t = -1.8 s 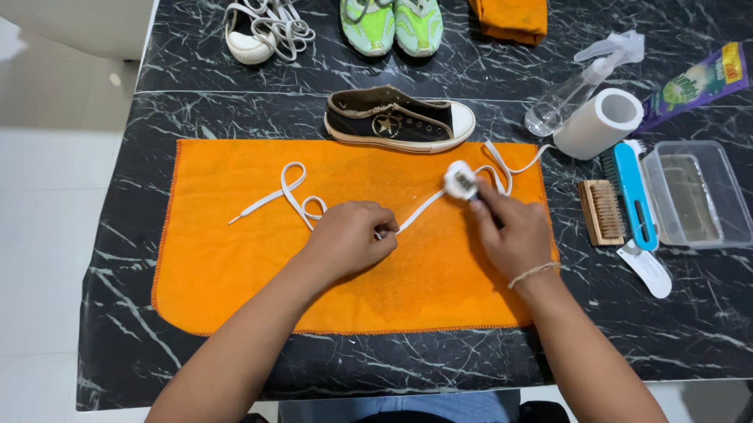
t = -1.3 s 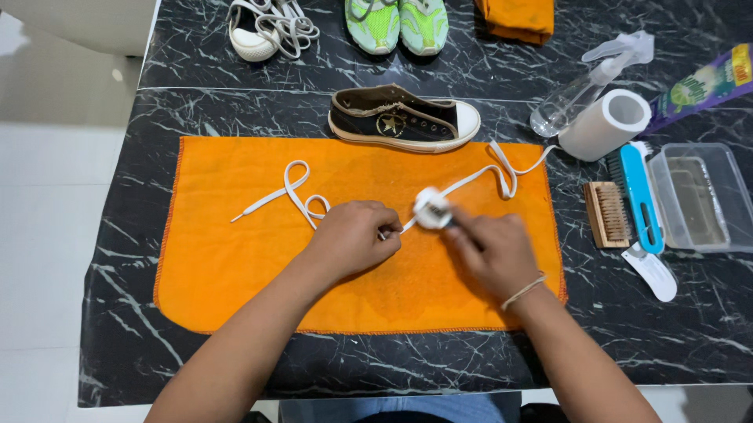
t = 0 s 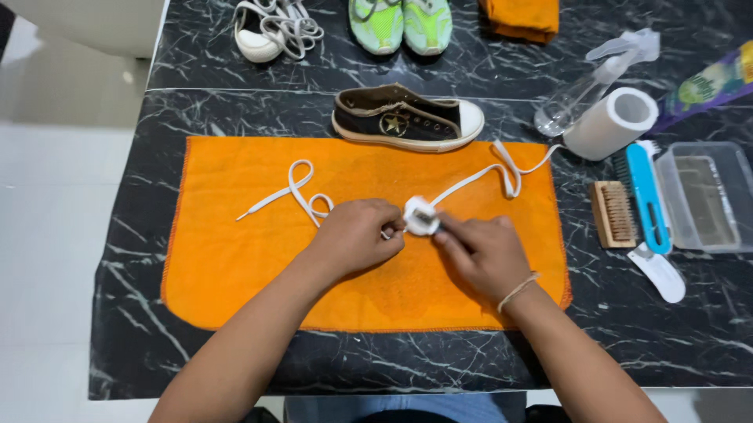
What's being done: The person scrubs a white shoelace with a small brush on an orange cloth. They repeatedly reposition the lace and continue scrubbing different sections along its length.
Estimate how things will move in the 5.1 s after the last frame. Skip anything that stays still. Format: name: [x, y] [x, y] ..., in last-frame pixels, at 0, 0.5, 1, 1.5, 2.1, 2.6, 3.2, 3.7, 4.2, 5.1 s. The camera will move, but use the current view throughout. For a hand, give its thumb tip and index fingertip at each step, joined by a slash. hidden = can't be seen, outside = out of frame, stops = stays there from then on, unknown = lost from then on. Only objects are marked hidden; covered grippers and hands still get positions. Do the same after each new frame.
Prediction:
white shoelace: [402, 231] [406, 228] [409, 222] [408, 225] [411, 224] [412, 223] [404, 229] [409, 225] [415, 216] [387, 214]
small white-headed brush with black handle: [432, 222] [433, 220] [456, 207] [440, 217] [486, 186] [482, 188] [433, 224] [454, 208] [455, 208] [480, 195]
left hand: [396, 238]/[392, 237] [398, 238]/[393, 236] [398, 235]/[393, 233] [398, 234]/[393, 234] [398, 233]/[391, 234] [399, 235]/[394, 234] [400, 238]/[395, 232] [398, 238]/[397, 232] [400, 224]/[401, 222] [343, 229]/[332, 247]
right hand: [446, 230]/[445, 210] [440, 238]/[433, 216] [456, 228]/[453, 205] [447, 233]/[443, 210] [481, 209]/[481, 187] [484, 203]/[485, 181] [442, 238]/[437, 217] [453, 228]/[450, 211] [461, 224]/[457, 201] [485, 211]/[484, 189]

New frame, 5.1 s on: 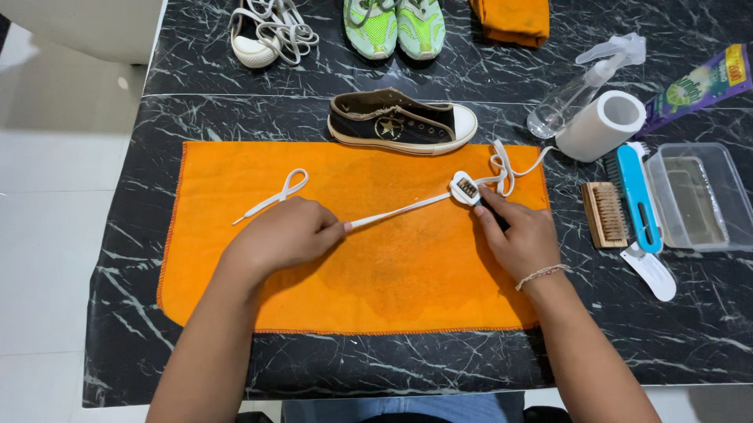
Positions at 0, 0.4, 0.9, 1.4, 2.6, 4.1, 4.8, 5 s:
white shoelace: [382, 216] [389, 235] [385, 219] [399, 243] [402, 248] [423, 226] [401, 248] [421, 227]
small white-headed brush with black handle: [474, 196] [473, 195] [473, 196] [474, 195] [461, 204] [426, 251] [475, 197] [418, 248]
left hand: [338, 231]/[328, 249] [346, 243]/[338, 263] [324, 224]/[301, 226] [378, 249]/[388, 225] [382, 254]/[381, 257] [387, 257]/[378, 248] stops
right hand: [479, 211]/[478, 190] [478, 211]/[478, 189] [478, 210]/[478, 189] [479, 212]/[477, 189] [460, 229]/[458, 207] [443, 253]/[436, 234] [473, 216]/[471, 197] [434, 255]/[429, 237]

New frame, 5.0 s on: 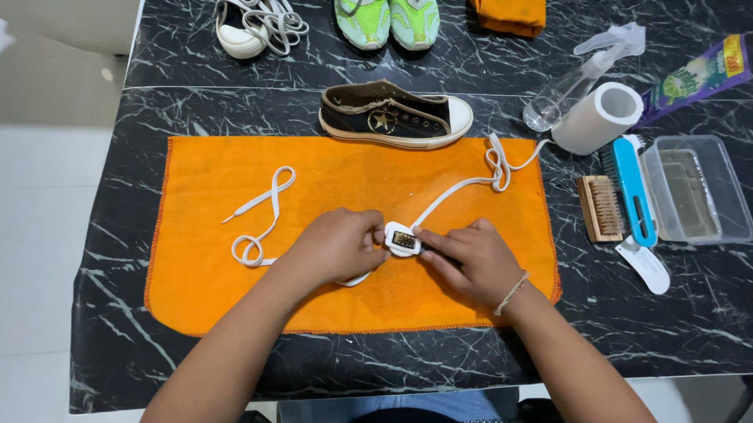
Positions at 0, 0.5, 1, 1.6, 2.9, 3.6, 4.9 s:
white shoelace: [416, 223] [391, 249] stops
small white-headed brush with black handle: [413, 244] [420, 237] [451, 206] [441, 220] [437, 218] [461, 196] [466, 194]
right hand: [429, 252]/[425, 234] [428, 254]/[416, 232] [448, 230]/[445, 210] [454, 229]/[453, 207] [449, 231]/[448, 211] [456, 222]/[453, 200] [461, 220]/[458, 203]

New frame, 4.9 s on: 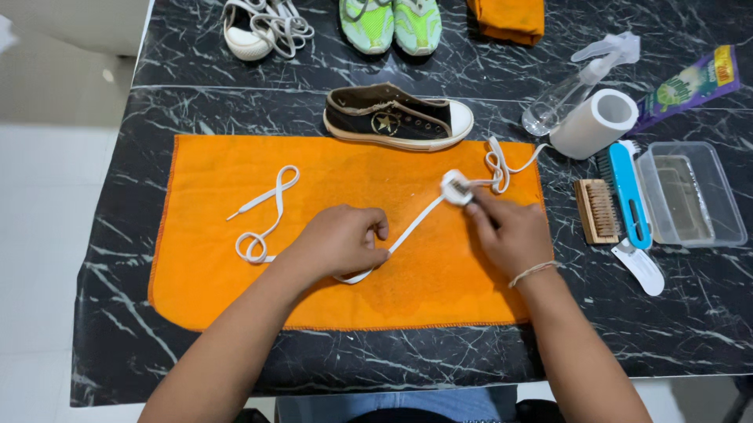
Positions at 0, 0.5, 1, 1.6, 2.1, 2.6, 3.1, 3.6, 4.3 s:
white shoelace: [397, 243] [396, 244] [396, 244] [396, 245] [398, 243] [396, 245] [396, 244] [417, 223] [396, 246]
small white-headed brush with black handle: [466, 195] [469, 193] [450, 210] [438, 215] [472, 191] [463, 200] [433, 224] [414, 243] [470, 196]
right hand: [461, 220]/[459, 204] [468, 211]/[469, 192] [461, 222]/[460, 200] [439, 239]/[433, 220] [468, 214]/[468, 195] [466, 214]/[465, 192] [447, 232]/[446, 215] [430, 247]/[424, 227] [473, 209]/[474, 187]

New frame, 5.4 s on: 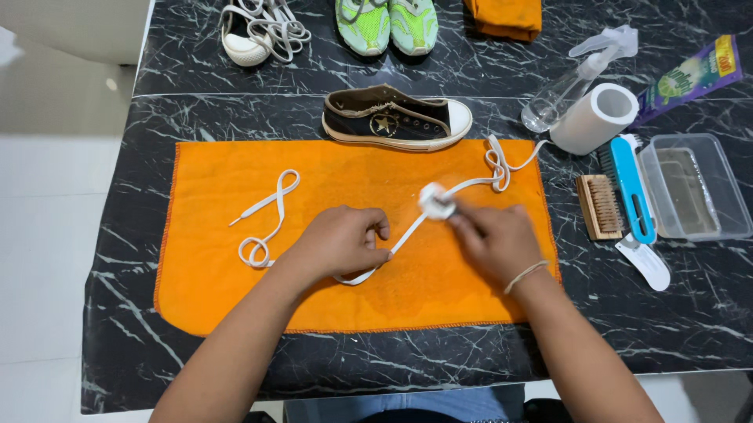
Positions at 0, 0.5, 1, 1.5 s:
small white-headed brush with black handle: [447, 208] [481, 186] [475, 190] [490, 180]
right hand: [447, 231]/[443, 213] [475, 206]/[475, 188] [476, 206]/[475, 185] [495, 195]/[497, 171]

